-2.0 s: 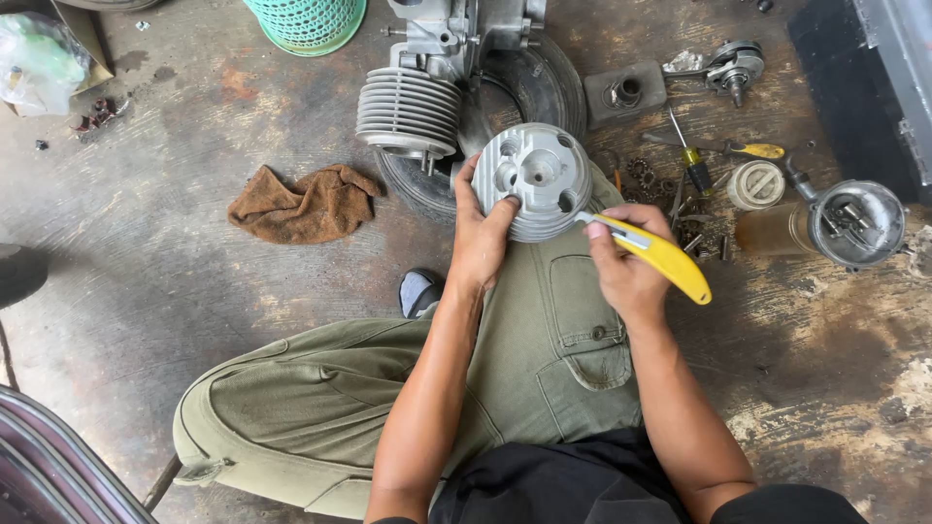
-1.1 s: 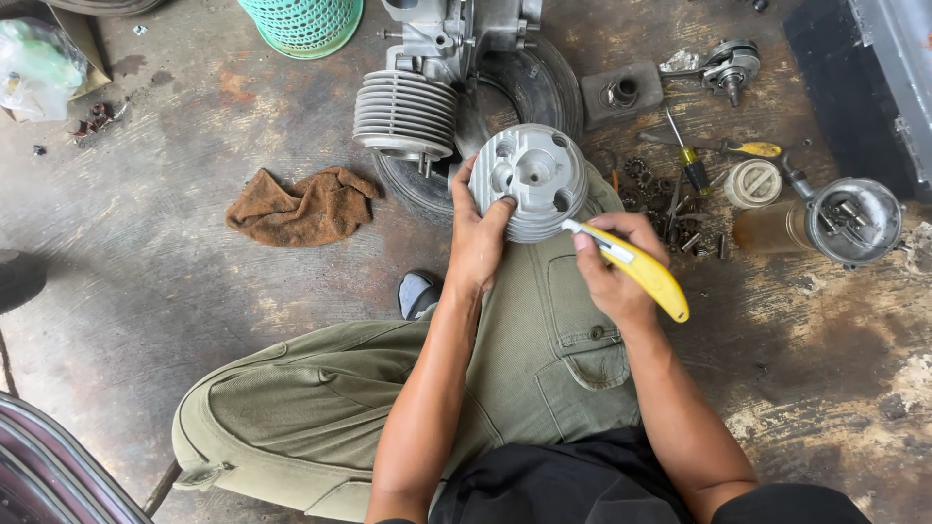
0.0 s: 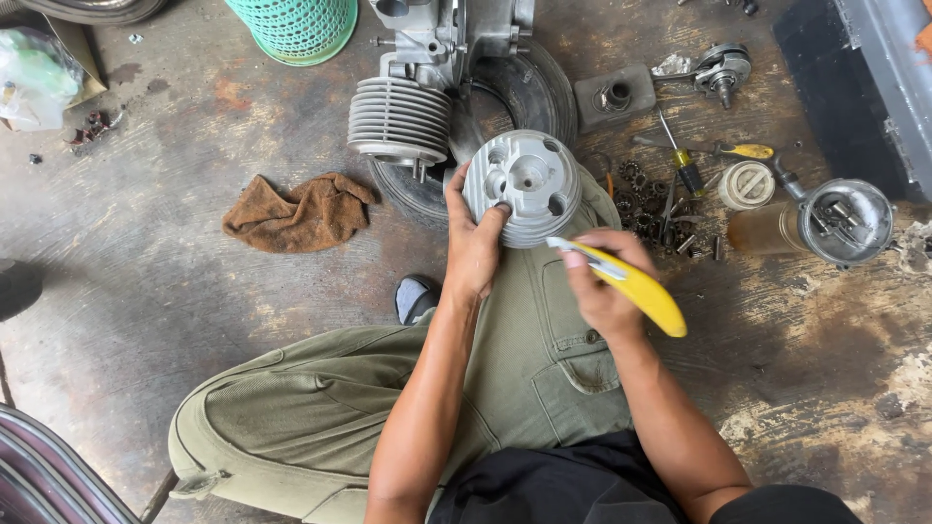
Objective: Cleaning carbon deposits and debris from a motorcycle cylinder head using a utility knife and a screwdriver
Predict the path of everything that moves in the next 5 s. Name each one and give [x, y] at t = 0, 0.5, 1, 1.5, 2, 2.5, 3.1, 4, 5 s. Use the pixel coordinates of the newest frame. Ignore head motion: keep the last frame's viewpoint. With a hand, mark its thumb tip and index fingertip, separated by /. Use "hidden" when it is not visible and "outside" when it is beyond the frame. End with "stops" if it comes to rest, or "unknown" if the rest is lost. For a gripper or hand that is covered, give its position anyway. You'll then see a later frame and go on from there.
yellow utility knife: [626, 279] [685, 259] [688, 271] [657, 271] [618, 271] [617, 265] [610, 265] [615, 265] [626, 257]
left hand: [512, 203]/[476, 157] [508, 207]/[471, 155] [517, 215]/[473, 168] [506, 217]/[454, 175] [506, 216]/[455, 173] [505, 211]/[458, 169] [502, 210]/[457, 167] [500, 211]/[463, 161] [499, 212]/[465, 157]
right hand: [570, 251]/[583, 241] [643, 223]/[653, 213] [634, 239]/[644, 232] [592, 233]/[606, 225] [559, 237]/[576, 230] [562, 231]/[574, 223] [561, 236]/[573, 226] [565, 235]/[578, 230] [573, 231]/[584, 222]

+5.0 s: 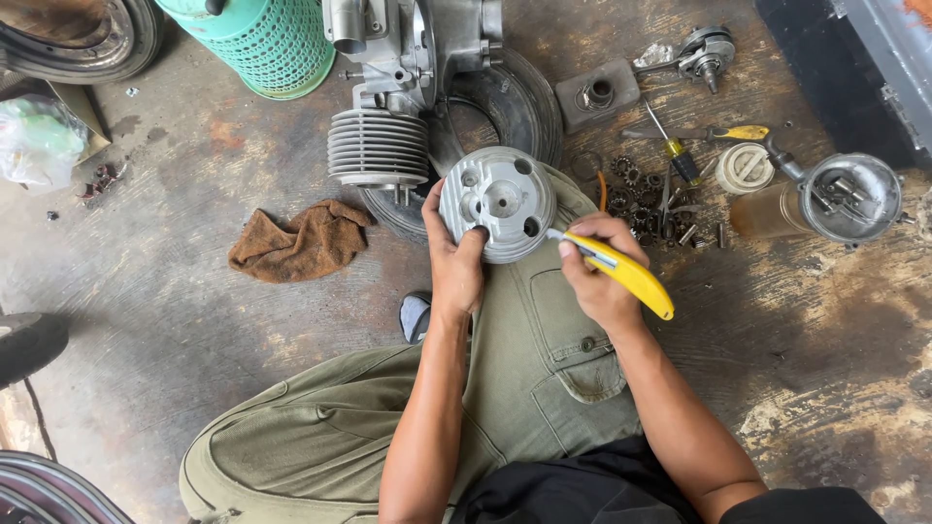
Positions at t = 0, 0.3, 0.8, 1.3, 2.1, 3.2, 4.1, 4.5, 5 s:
yellow utility knife: [620, 268] [617, 272] [615, 272] [618, 266] [614, 274] [604, 289] [617, 272] [614, 276] [610, 282]
right hand: [564, 246]/[574, 236] [559, 250]/[572, 240] [554, 252]/[567, 242] [562, 245]/[575, 235] [558, 252]/[570, 241] [545, 258]/[559, 255] [561, 248]/[572, 241] [557, 249]/[571, 241] [551, 257]/[563, 250]

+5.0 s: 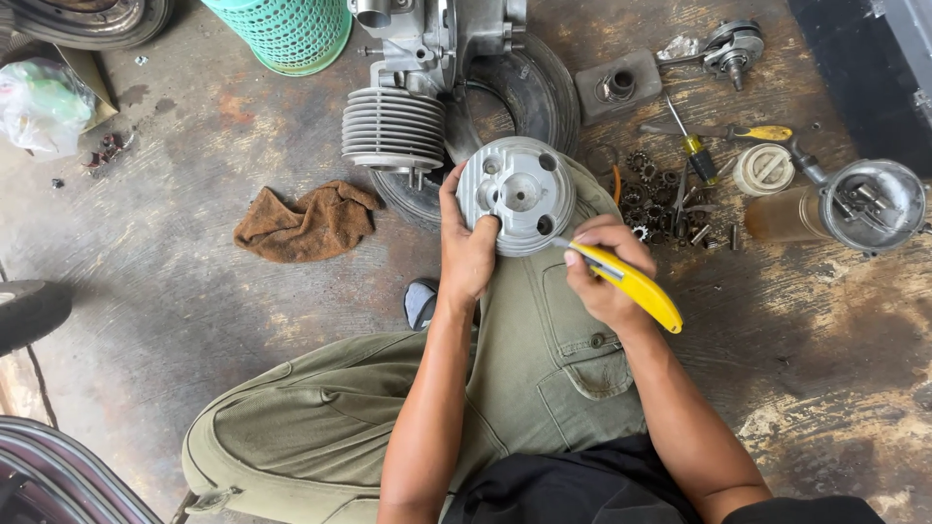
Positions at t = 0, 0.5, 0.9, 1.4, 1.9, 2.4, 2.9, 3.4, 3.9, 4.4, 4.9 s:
yellow utility knife: [626, 278] [630, 276] [626, 278] [624, 281] [607, 293] [629, 278] [632, 280] [637, 275] [628, 283] [640, 271] [632, 280]

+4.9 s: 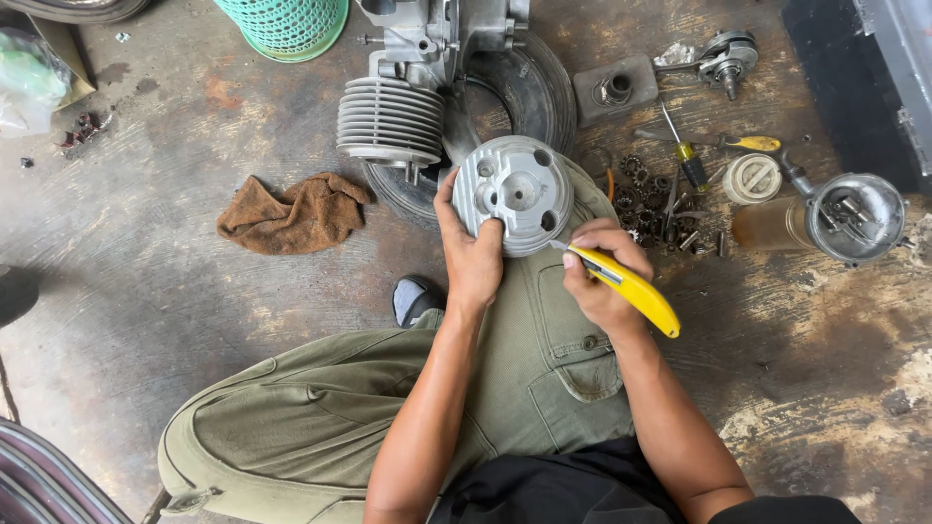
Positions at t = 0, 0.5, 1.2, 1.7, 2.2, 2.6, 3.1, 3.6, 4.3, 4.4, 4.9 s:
round finned aluminium cylinder head: [513, 195] [509, 192] [505, 177] [509, 168] [513, 169] [513, 175] [511, 178] [508, 177] [509, 176] [498, 171] [506, 154]
yellow utility knife: [626, 282] [684, 256] [686, 197] [588, 171] [572, 196] [571, 204] [550, 199] [558, 190] [641, 161] [646, 160] [741, 137]
left hand: [499, 224]/[462, 170] [498, 222]/[450, 172] [486, 210]/[433, 169] [497, 218]/[448, 138] [498, 221]/[454, 135] [497, 232]/[449, 142] [501, 223]/[456, 146] [492, 210]/[445, 146] [552, 244]/[461, 176] [539, 226]/[463, 176] [513, 199]/[458, 149]
right hand: [565, 251]/[580, 246] [627, 234]/[635, 222] [642, 200]/[651, 179] [572, 162]/[595, 139] [569, 175]/[611, 144] [563, 199]/[618, 152] [543, 188]/[593, 146] [558, 182]/[596, 139] [577, 180]/[603, 143] [565, 182]/[591, 146] [673, 135]/[665, 110]

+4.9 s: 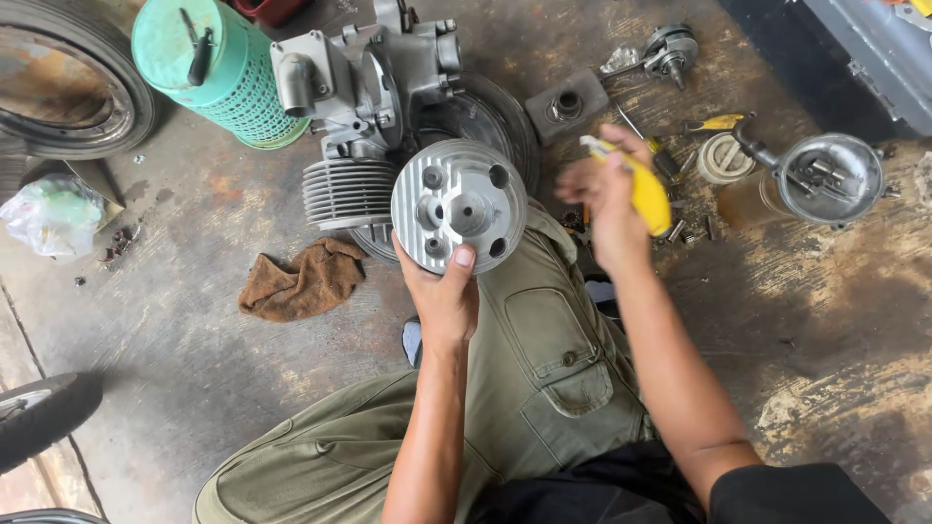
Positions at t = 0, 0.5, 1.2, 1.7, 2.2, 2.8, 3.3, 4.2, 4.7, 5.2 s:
round finned aluminium cylinder head: [459, 207] [539, 172] [549, 122] [558, 136] [565, 139] [568, 138] [563, 133] [563, 138] [572, 142] [570, 142]
yellow utility knife: [638, 182] [663, 173] [639, 174] stops
yellow and black screwdriver: [650, 144] [650, 144] [646, 151] [821, 166] [707, 127] [647, 139] [648, 170] [683, 149] [625, 134] [640, 139]
left hand: [472, 249]/[415, 209] [552, 210]/[495, 171] [560, 141]/[507, 116] [537, 147]/[516, 123] [538, 151]/[523, 124] [556, 146]/[532, 122] [547, 151]/[521, 123] [544, 150]/[523, 124] [552, 142]/[542, 124] [554, 144]/[539, 125]
right hand: [621, 152]/[611, 126] [621, 211]/[650, 192] [646, 180]/[664, 165] [852, 256]/[904, 221] [705, 178]/[760, 153] [614, 193]/[633, 132] [604, 190]/[626, 159] [628, 182]/[665, 139] [597, 140]/[595, 142] [586, 145]/[601, 147]

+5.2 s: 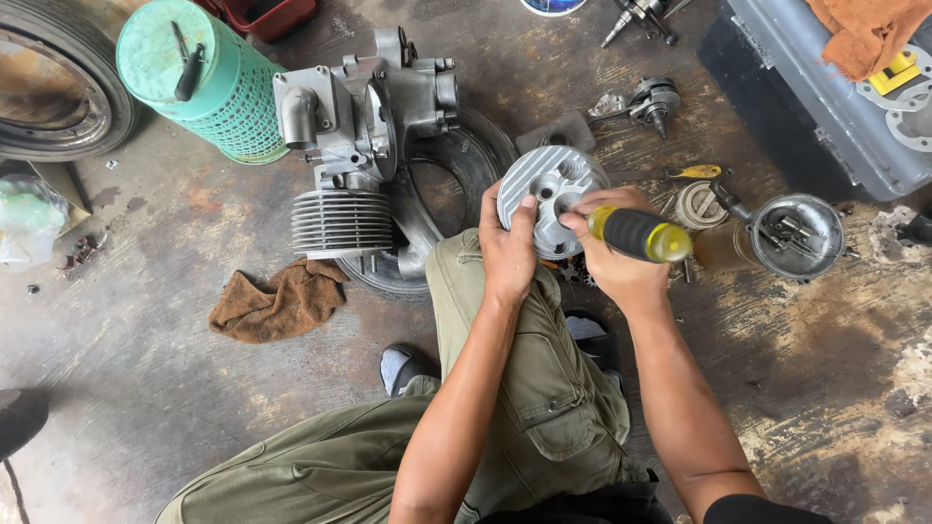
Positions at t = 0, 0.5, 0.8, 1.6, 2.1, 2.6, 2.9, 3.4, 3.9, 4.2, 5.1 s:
round finned aluminium cylinder head: [552, 201] [553, 203] [553, 202] [552, 203] [567, 211] [607, 214] [614, 201] [583, 125] [575, 213] [579, 218] [567, 219]
yellow and black screwdriver: [612, 224] [635, 223] [628, 229] [612, 238] [824, 292] [873, 288] [867, 304] [866, 317] [738, 327] [714, 301] [659, 259]
left hand: [537, 203]/[524, 182] [538, 205]/[525, 185] [538, 202]/[524, 186] [538, 205]/[523, 191] [528, 225]/[522, 191] [559, 227]/[555, 189] [566, 215]/[561, 176] [601, 169]/[613, 122] [544, 203]/[545, 177] [543, 205]/[548, 180] [553, 203]/[550, 186]
right hand: [565, 213]/[579, 216] [567, 217]/[591, 223] [569, 220]/[584, 217] [560, 225]/[580, 223] [769, 281]/[747, 257] [812, 285]/[781, 257] [799, 280]/[780, 257] [804, 272]/[796, 251] [657, 266]/[661, 260] [629, 257]/[643, 258] [592, 241]/[603, 243]

